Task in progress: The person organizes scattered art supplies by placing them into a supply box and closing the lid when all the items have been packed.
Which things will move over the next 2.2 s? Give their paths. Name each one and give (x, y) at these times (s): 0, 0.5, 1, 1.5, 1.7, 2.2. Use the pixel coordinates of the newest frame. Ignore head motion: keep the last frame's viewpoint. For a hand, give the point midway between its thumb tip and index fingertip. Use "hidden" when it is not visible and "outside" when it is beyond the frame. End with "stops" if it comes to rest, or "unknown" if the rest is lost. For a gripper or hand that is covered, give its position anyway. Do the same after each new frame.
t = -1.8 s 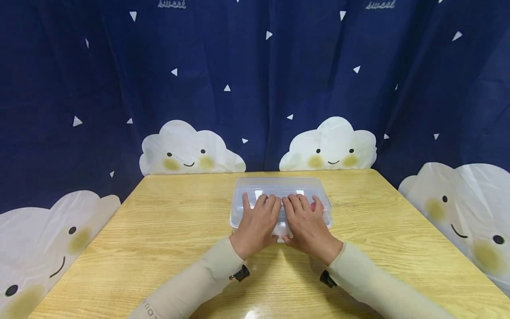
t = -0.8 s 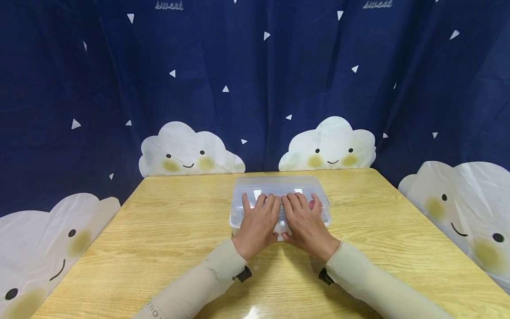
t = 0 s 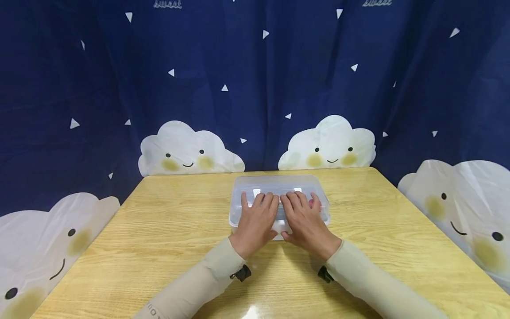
left hand: (279, 215) (279, 213) (279, 212) (271, 206) (265, 206) unknown

